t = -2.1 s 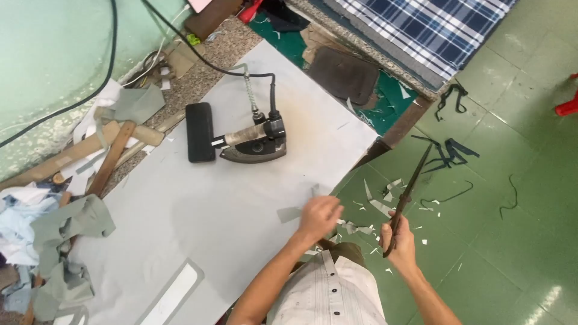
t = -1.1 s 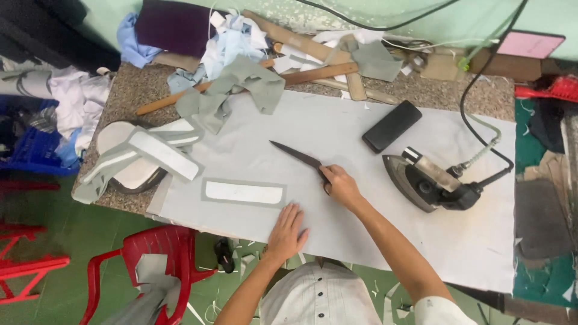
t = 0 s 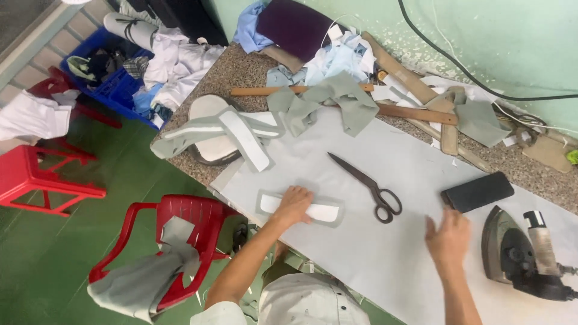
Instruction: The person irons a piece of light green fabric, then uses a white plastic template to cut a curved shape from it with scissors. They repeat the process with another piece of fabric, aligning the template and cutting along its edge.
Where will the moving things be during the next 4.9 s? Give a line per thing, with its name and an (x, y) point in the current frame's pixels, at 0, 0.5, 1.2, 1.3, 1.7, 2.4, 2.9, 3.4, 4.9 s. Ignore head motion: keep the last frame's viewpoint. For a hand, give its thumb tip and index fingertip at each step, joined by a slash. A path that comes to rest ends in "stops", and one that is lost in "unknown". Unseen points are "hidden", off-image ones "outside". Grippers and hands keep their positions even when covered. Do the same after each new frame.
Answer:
large dark tailor's scissors: (370, 185) (379, 180) (423, 158) stops
white template strip with green fabric border: (300, 209) (253, 152) (245, 147) stops
large light green fabric piece: (323, 102) (323, 102) (323, 102) (327, 102) (332, 117) (384, 207) (408, 227) (477, 235) (401, 243)
left hand: (309, 223)/(308, 200) (246, 152)/(245, 149) (310, 172)/(300, 153) (309, 171)/(299, 153) (311, 170)/(302, 153) (362, 246)/(364, 232) (375, 247)/(373, 244) (384, 187)/(387, 174) (315, 229)/(312, 206)
right hand: (429, 216)/(446, 207) (378, 186)/(385, 178) (378, 121)/(386, 117) (378, 112)/(381, 100) (391, 166)/(388, 163) (424, 256)/(425, 247) (464, 239)/(457, 240) outside (418, 286)/(423, 274)

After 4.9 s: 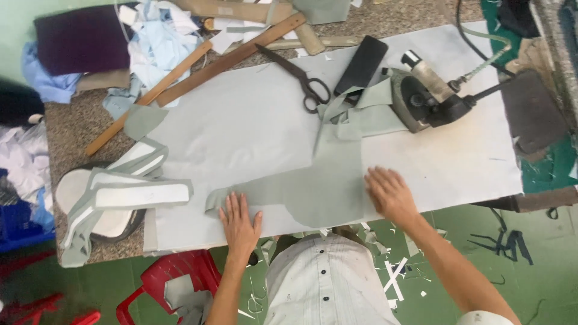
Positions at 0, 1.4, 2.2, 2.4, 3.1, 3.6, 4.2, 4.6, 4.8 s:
steam iron: (428, 97) (317, 177) (324, 186) (348, 183) (440, 132) (448, 110) (463, 108) stops
left hand: (260, 212)/(243, 195) (239, 207)/(217, 195) (237, 208)/(222, 194) (237, 208)/(222, 193) (295, 194)/(276, 174) (364, 186)/(348, 163) (239, 205)/(223, 189) (150, 200)/(155, 207) (150, 199)/(154, 205)
right hand: (367, 188)/(363, 176) (288, 190)/(300, 174) (292, 184)/(311, 178) (327, 176)/(345, 174) (464, 99)/(480, 108) (463, 132)/(477, 97) (322, 189)/(327, 167) (320, 195)/(326, 180) (335, 196)/(341, 180)

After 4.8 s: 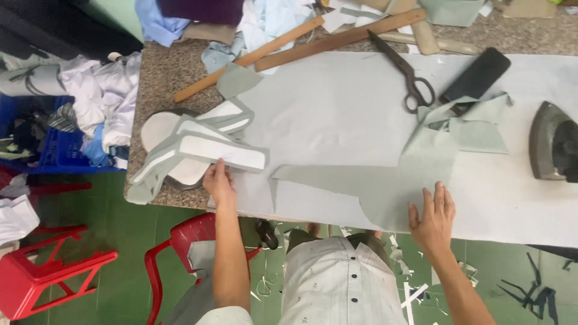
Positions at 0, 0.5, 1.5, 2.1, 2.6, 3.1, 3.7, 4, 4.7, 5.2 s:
large dark tailor's scissors: (406, 71) (406, 71) (406, 71) (406, 71) (406, 71) (406, 71) (398, 66) (387, 93) (403, 196) (336, 237)
white template strip with green fabric border: (222, 153) (367, 189) (390, 187) stops
left hand: (221, 160)/(223, 166) (344, 188)/(335, 191) (346, 177)/(338, 180) (339, 184)/(332, 184) (337, 182)/(334, 184) (328, 177)/(325, 175) (335, 180)/(318, 170) (323, 181)/(315, 171) (315, 183)/(311, 171) (314, 192)/(308, 173)
right hand: (412, 203)/(424, 190) (475, 218)/(444, 188) (430, 188)/(444, 178) (446, 220)/(458, 211) (424, 220)/(431, 200) (430, 217)/(440, 199) (403, 92)/(404, 70) (378, 114)/(397, 98) (384, 233)/(392, 220) (337, 265)/(324, 267)

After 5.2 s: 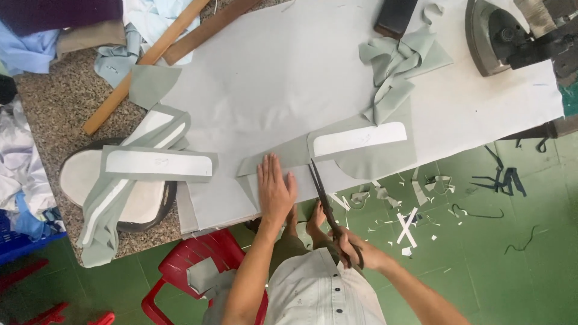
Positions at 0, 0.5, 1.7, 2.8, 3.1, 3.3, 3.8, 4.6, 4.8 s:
large dark tailor's scissors: (328, 209) (313, 186) (387, 113) (474, 123) (482, 125) (464, 130) (449, 135) (428, 140) (428, 140)
left hand: (289, 173)/(275, 157) (289, 172)/(274, 155) (299, 170)/(281, 154) (406, 162)/(388, 166) (404, 159)/(391, 163) (404, 160)/(390, 163) (404, 160)/(391, 163) (405, 160)/(384, 169) (408, 163)/(381, 171)
right hand: (340, 236)/(327, 242) (317, 210)/(308, 215) (399, 131)/(410, 117) (520, 127)/(495, 128) (526, 117)/(513, 128) (503, 125)/(492, 134) (489, 134)/(477, 136) (464, 140)/(459, 142) (461, 137)/(456, 142)

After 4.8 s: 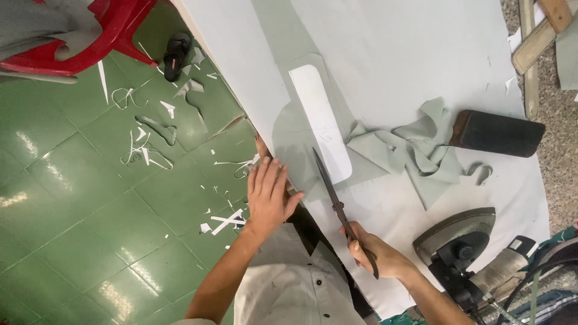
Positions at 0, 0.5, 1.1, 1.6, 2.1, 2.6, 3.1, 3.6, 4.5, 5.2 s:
large dark tailor's scissors: (338, 207) (329, 187) (320, 167) (318, 154) (317, 149) (338, 164) (372, 228) (390, 252) (378, 219) (369, 195)
left hand: (304, 193)/(286, 166) (307, 183)/(294, 154) (305, 185)/(295, 155) (305, 184)/(295, 156) (305, 184)/(295, 155) (304, 183)/(293, 155) (339, 204)/(329, 169) (344, 204)/(333, 168) stops
right hand: (350, 239)/(338, 237) (338, 222)/(333, 222) (329, 195)/(327, 208) (330, 179)/(329, 197) (330, 175)/(330, 196) (347, 198)/(338, 210) (388, 270)/(368, 263) (404, 296)/(385, 282) (387, 256)/(376, 254) (374, 225)/(375, 218)

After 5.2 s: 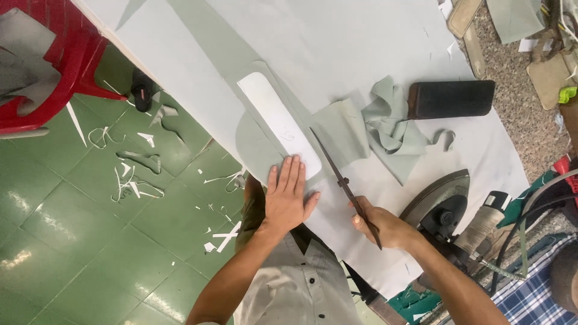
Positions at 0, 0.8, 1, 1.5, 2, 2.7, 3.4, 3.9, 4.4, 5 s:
large dark tailor's scissors: (343, 182) (322, 151) (322, 152) (313, 139) (319, 143) (343, 123) (372, 85) (396, 95) (379, 209) (394, 95)
white template strip with green fabric border: (279, 125) (279, 125) (279, 125) (279, 125) (279, 125) (279, 125) (288, 132) outside outside outside
large light green fabric piece: (341, 132) (341, 132) (341, 132) (341, 132) (341, 132) (341, 132) (341, 132) (341, 132) (375, 138) (296, 90)
left hand: (320, 193)/(304, 163) (318, 192)/(303, 164) (318, 191)/(303, 164) (284, 272)/(344, 270) outside (226, 121)/(226, 113) (278, 96)/(276, 87) outside (323, 127)/(315, 114) (203, 62)/(197, 24)
right hand: (350, 210)/(355, 203) (323, 181)/(331, 181) (324, 179)/(333, 185) (315, 171)/(323, 176) (323, 171)/(330, 176) (323, 163)/(336, 158) (357, 119)/(377, 99) (355, 128)/(388, 124) (334, 215)/(364, 230) (367, 139)/(389, 118)

